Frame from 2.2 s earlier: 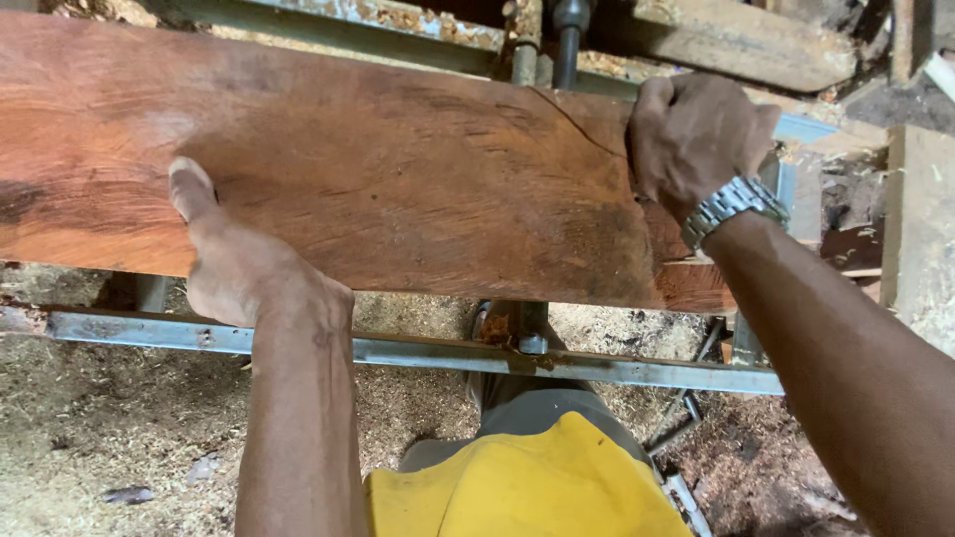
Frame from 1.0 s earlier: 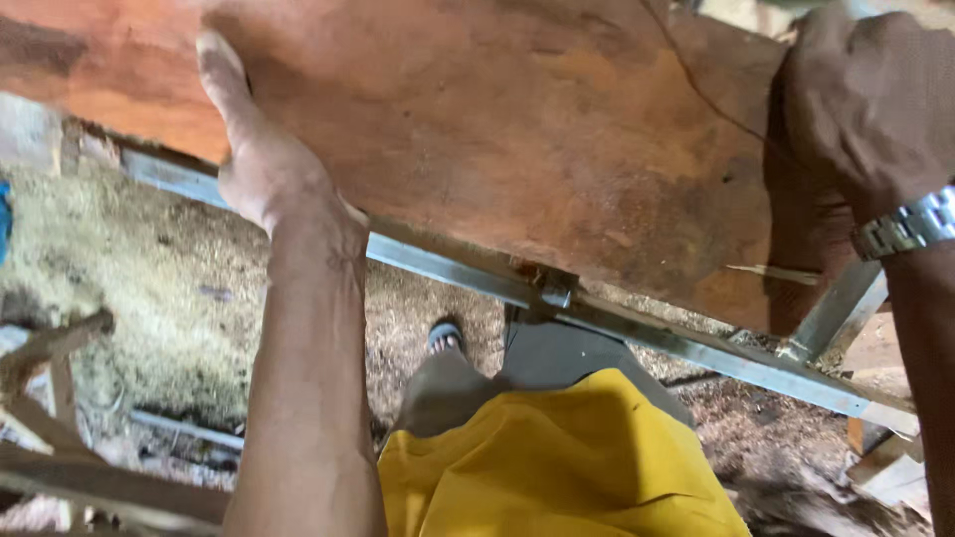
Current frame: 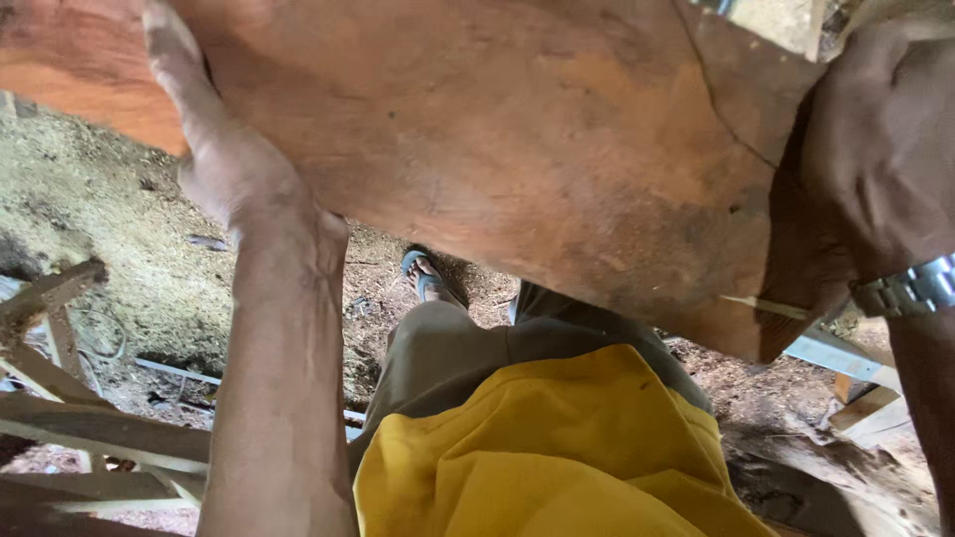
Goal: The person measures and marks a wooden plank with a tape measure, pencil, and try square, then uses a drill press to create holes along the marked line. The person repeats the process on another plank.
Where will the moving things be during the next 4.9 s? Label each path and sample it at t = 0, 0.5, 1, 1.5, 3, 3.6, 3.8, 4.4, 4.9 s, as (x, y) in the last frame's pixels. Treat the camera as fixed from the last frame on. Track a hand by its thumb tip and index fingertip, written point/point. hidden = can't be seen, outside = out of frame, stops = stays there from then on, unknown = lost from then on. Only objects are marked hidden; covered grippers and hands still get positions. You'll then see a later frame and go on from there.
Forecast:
reddish-brown wooden plank: (380, 101) (396, 99) (411, 84) (404, 79) (387, 68) (384, 89) (378, 65) (391, 60) (399, 47)
left hand: (139, 20)/(160, 13) (228, 36)/(243, 101) (213, 36)/(240, 125) (210, 34)/(302, 134) (210, 25)/(276, 144) (199, 28)/(242, 44) (206, 33)/(262, 134) (208, 30)/(263, 117) (249, 242)/(246, 127)
right hand: (882, 42)/(841, 78) (925, 42)/(839, 80) outside/(847, 91) outside (883, 103)/(840, 128) (849, 113)/(821, 121) (865, 108)/(822, 122) (867, 93)/(835, 129) (888, 91)/(847, 124)

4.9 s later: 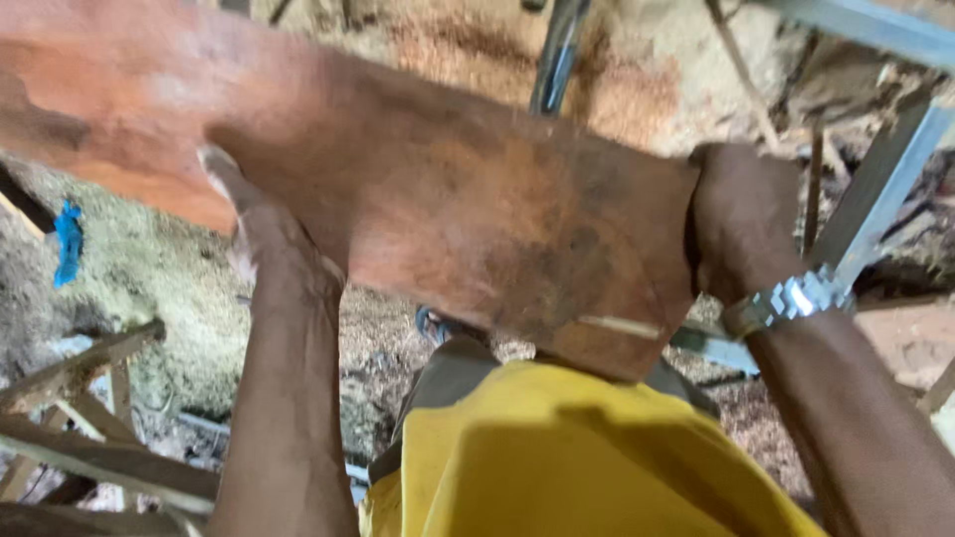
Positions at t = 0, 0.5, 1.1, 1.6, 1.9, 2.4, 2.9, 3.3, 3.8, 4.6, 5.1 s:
reddish-brown wooden plank: (325, 155) (325, 168) (335, 156) (327, 162) (328, 166) (332, 161) (334, 162) (335, 165) (344, 167) stops
left hand: (232, 294)/(242, 214) (321, 286)/(256, 214) (207, 149)/(249, 186) (275, 292)/(255, 214) (196, 240)/(237, 193) (202, 152)/(242, 183) (200, 155)/(229, 175) (201, 149)/(258, 199) (198, 160)/(276, 230) (191, 156)/(276, 238) (195, 154)/(279, 224)
right hand: (697, 156)/(684, 182) (693, 163)/(676, 186) (708, 161)/(681, 178) (706, 165)/(684, 185) (701, 167)/(679, 189) (709, 158)/(686, 178) (704, 155)/(684, 176) (717, 159)/(693, 174) (731, 147)/(688, 154) (736, 141)/(699, 140) (724, 136)/(690, 136)

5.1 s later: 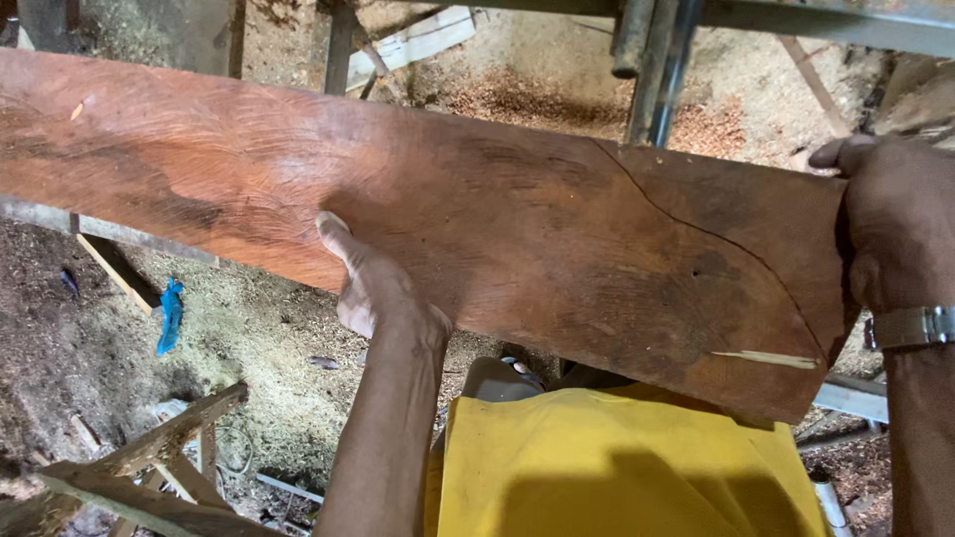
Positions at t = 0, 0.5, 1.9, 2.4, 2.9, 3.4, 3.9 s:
reddish-brown wooden plank: (445, 221) (448, 216) (491, 230) (511, 230) (520, 228) (521, 223) (522, 219)
left hand: (320, 214)/(383, 275) (320, 217)/(382, 280) (430, 246)/(470, 273) (445, 242)/(467, 272) (455, 236)/(460, 292) (460, 236)/(459, 296) (455, 226)/(458, 276)
right hand: (849, 149)/(805, 154) (854, 143)/(816, 150) (853, 128)/(826, 161) (854, 142)/(847, 165) (841, 141)/(841, 158) (838, 138)/(851, 154) (855, 124)/(852, 149)

